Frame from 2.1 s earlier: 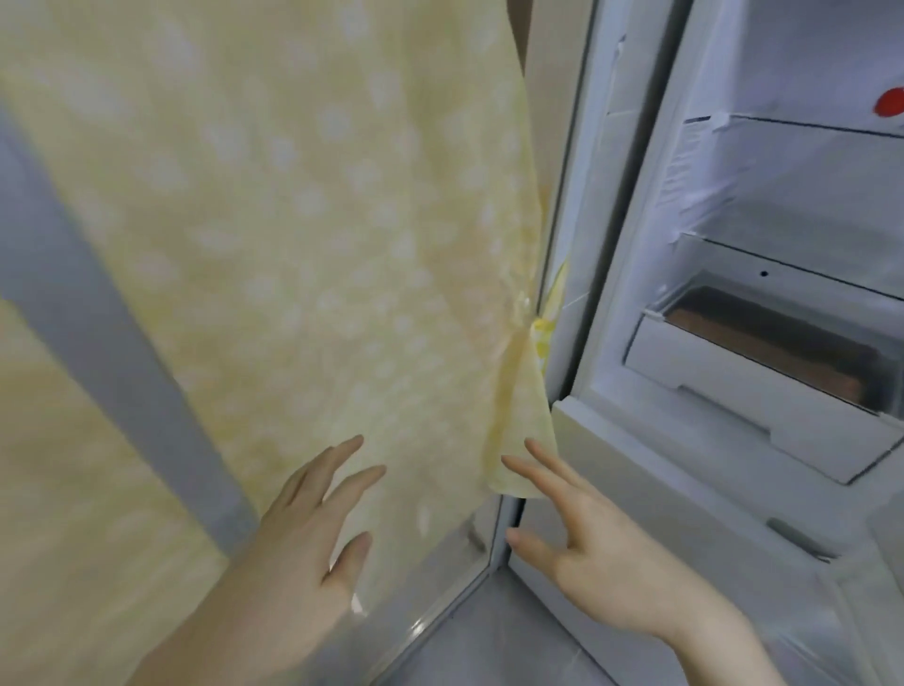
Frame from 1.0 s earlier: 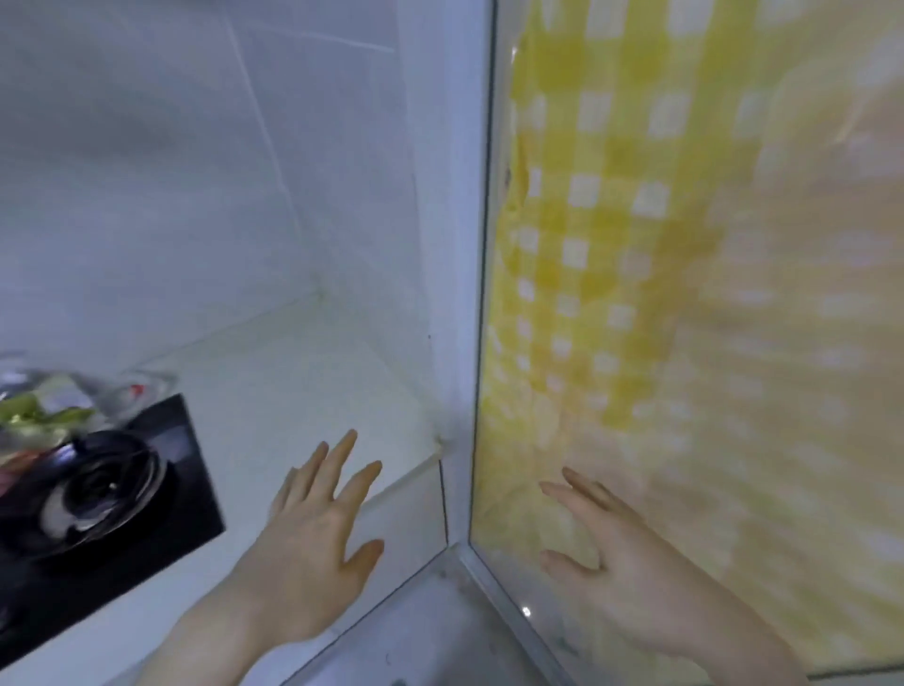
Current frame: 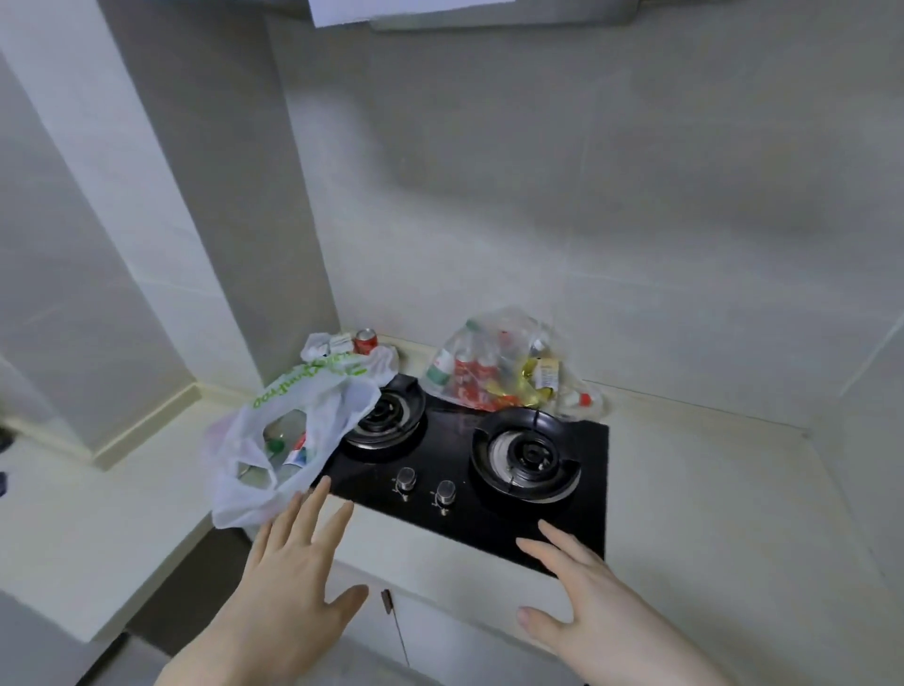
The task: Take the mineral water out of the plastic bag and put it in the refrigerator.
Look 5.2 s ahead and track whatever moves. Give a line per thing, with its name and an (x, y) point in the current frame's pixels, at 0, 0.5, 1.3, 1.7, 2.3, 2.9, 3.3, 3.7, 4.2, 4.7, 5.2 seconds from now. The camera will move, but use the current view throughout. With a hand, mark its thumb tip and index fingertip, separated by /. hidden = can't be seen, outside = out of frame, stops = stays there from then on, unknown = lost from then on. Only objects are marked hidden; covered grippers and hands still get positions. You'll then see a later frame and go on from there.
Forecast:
white plastic bag with green lettering: (282, 438) (282, 438) (285, 423) (281, 433) (282, 432) (290, 442) (291, 458) stops
green-capped water bottle: hidden hidden hidden hidden hidden (254, 410) (234, 362) (190, 362) (223, 352) (264, 366) (346, 440)
red-capped water bottle: (295, 454) (295, 454) (295, 454) (295, 454) (294, 458) (297, 466) (300, 466) (301, 462) (291, 422) (313, 435) (397, 533)
left hand: (373, 574)/(352, 483) (290, 557)/(262, 500) (262, 466)/(272, 453) (233, 431)/(221, 426) (255, 419)/(263, 420) (254, 409)/(251, 418) (227, 358)/(197, 370) (193, 345)/(157, 350) (230, 335)/(201, 340) (276, 349)/(250, 344) (362, 417)/(342, 404)
right hand: (515, 601)/(514, 524) (409, 505)/(398, 462) (289, 446)/(301, 434) (286, 461)/(287, 452) (270, 478)/(281, 464) (265, 477)/(294, 465) (254, 482)/(276, 484) (256, 480)/(264, 480) (288, 389)/(294, 404) (304, 403)/(310, 405) (392, 506)/(396, 521)

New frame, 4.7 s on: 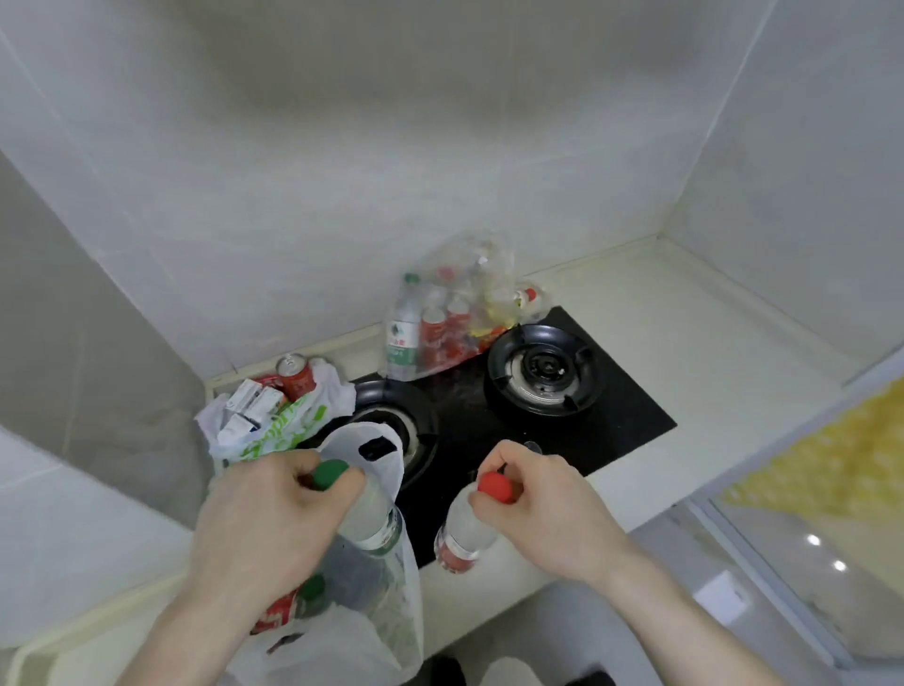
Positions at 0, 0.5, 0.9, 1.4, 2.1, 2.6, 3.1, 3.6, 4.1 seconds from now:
green-capped water bottle: (360, 509) (607, 482) (900, 528) outside outside hidden hidden hidden hidden
red-capped water bottle: (470, 525) (741, 518) outside outside outside hidden hidden hidden hidden
left hand: (349, 470)/(294, 503) (617, 443)/(556, 452) outside/(863, 477) outside outside unknown
right hand: (479, 498)/(487, 493) (756, 493)/(770, 502) outside outside unknown

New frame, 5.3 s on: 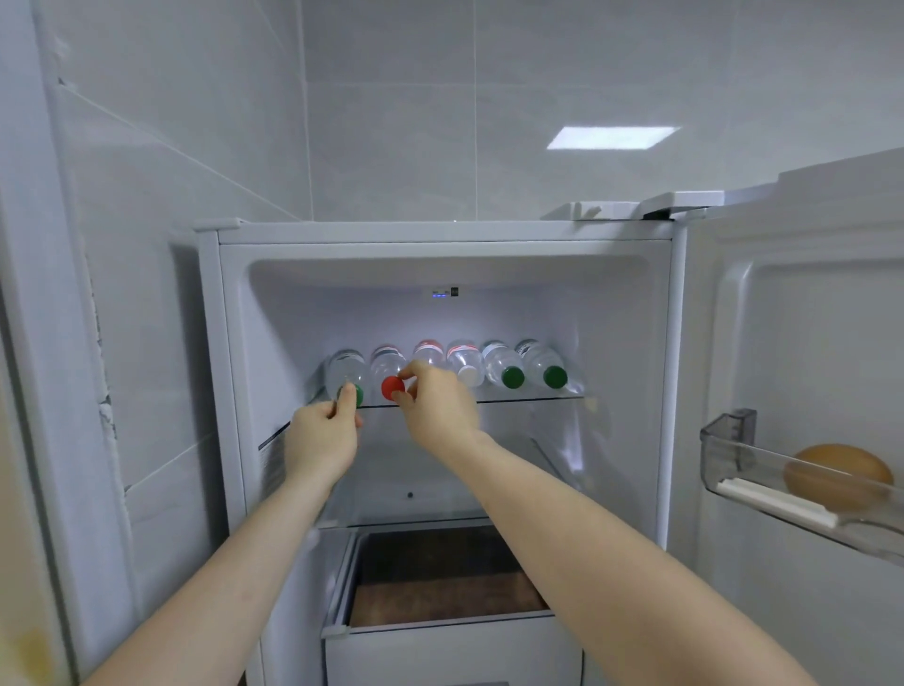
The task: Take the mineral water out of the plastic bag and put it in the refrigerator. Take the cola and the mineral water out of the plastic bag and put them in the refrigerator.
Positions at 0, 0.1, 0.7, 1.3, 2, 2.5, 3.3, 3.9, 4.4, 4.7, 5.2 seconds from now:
green-capped water bottle: (346, 376) (347, 371) (346, 356) (351, 354) (351, 384) (351, 384) hidden hidden hidden hidden hidden
left hand: (348, 383)/(363, 424) (354, 383)/(352, 415) (388, 367)/(376, 383) (392, 364)/(384, 367) (393, 530)/(405, 508) outside unknown
right hand: (399, 388)/(403, 379) (400, 386)/(403, 374) (461, 386)/(464, 352) (466, 389)/(471, 355) (474, 567)/(468, 510) outside unknown

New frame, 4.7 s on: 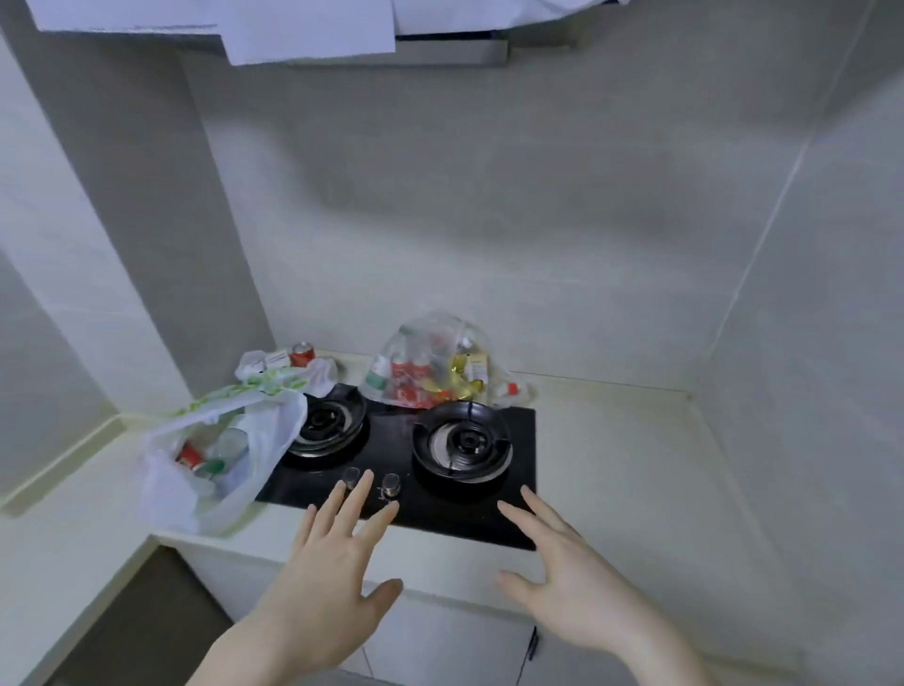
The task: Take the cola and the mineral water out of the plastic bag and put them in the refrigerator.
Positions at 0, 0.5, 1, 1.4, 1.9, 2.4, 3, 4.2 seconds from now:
white plastic bag with green lettering: (219, 455) (219, 455) (219, 455) (219, 455) (227, 453) (208, 453) (203, 446) (198, 439)
green-capped water bottle: (226, 450) (226, 450) (226, 450) (226, 450) (226, 450) (226, 450) (222, 446) (215, 428)
left hand: (403, 564)/(395, 483) (280, 520)/(267, 468) (222, 497)/(210, 465) (212, 465)/(216, 441) (193, 470)/(200, 445) (153, 476)/(161, 435) (194, 447)/(199, 437) (209, 411)/(191, 439)
right hand: (499, 568)/(498, 493) (366, 486)/(360, 438) (294, 443)/(284, 413) (254, 421)/(261, 401) (229, 436)/(247, 420) (218, 448)/(233, 432) (195, 449)/(209, 436) (234, 437)/(243, 423)

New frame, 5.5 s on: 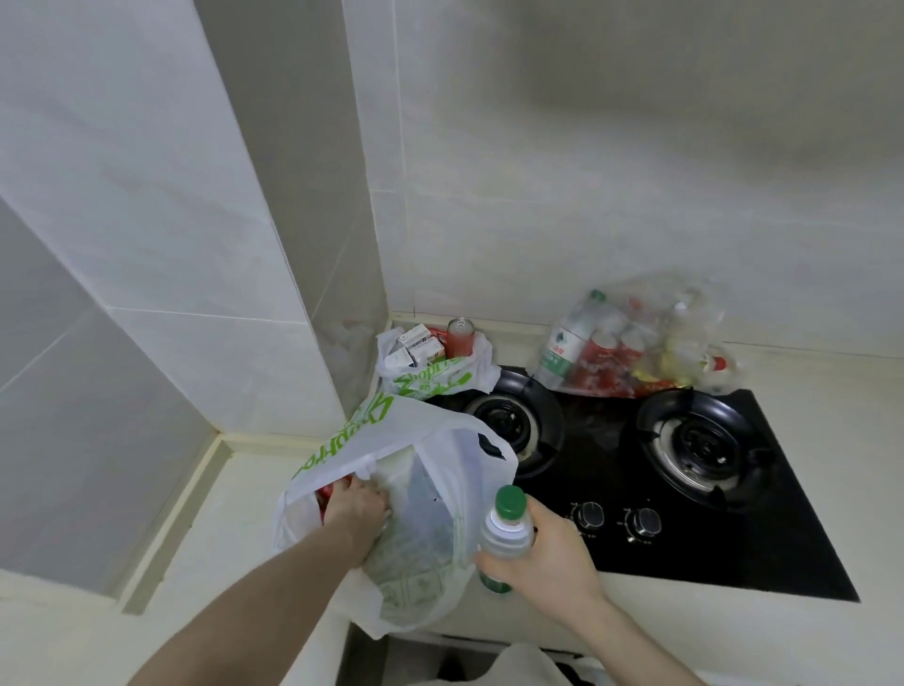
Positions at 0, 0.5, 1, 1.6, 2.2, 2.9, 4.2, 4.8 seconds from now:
green-capped water bottle: (504, 539) (557, 534) outside hidden hidden hidden hidden hidden
red cola can: (333, 495) (390, 501) (688, 559) outside hidden hidden hidden hidden
left hand: (357, 533)/(374, 488) (406, 518)/(393, 479) (649, 526)/(640, 530) outside unknown
right hand: (477, 565)/(497, 531) (524, 556)/(550, 523) outside/(862, 655) unknown

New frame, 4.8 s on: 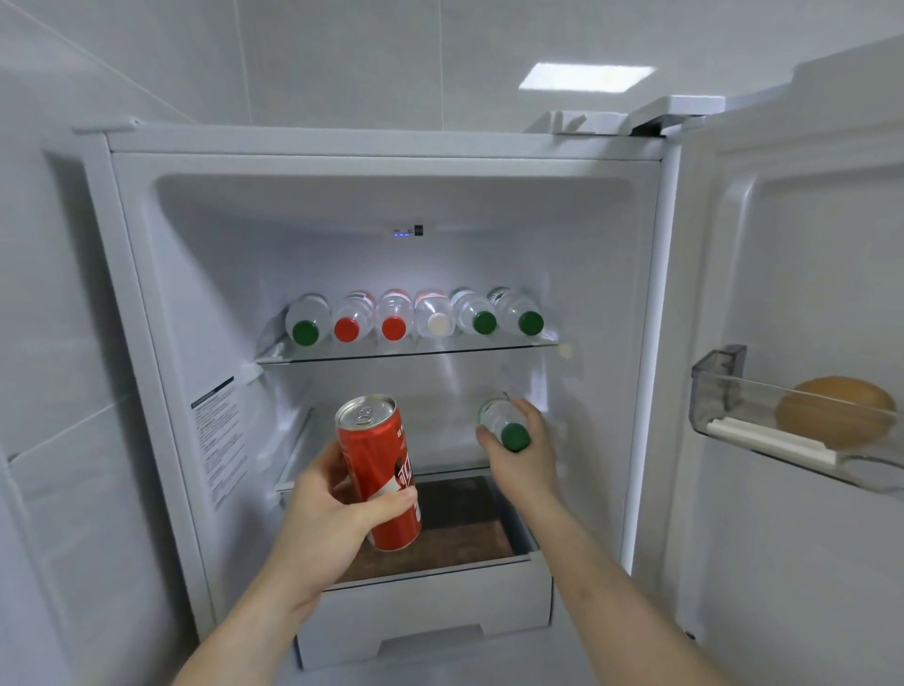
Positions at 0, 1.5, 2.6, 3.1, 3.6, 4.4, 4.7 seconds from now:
red cola can: (379, 472) (465, 569) (783, 670) outside outside stops
left hand: (415, 495)/(386, 438) (494, 624)/(472, 541) (468, 681)/(451, 588) outside outside outside unknown
right hand: (483, 427)/(515, 395) (499, 545)/(497, 499) (757, 648)/(800, 583) (709, 683)/(741, 627) outside/(663, 670) outside outside

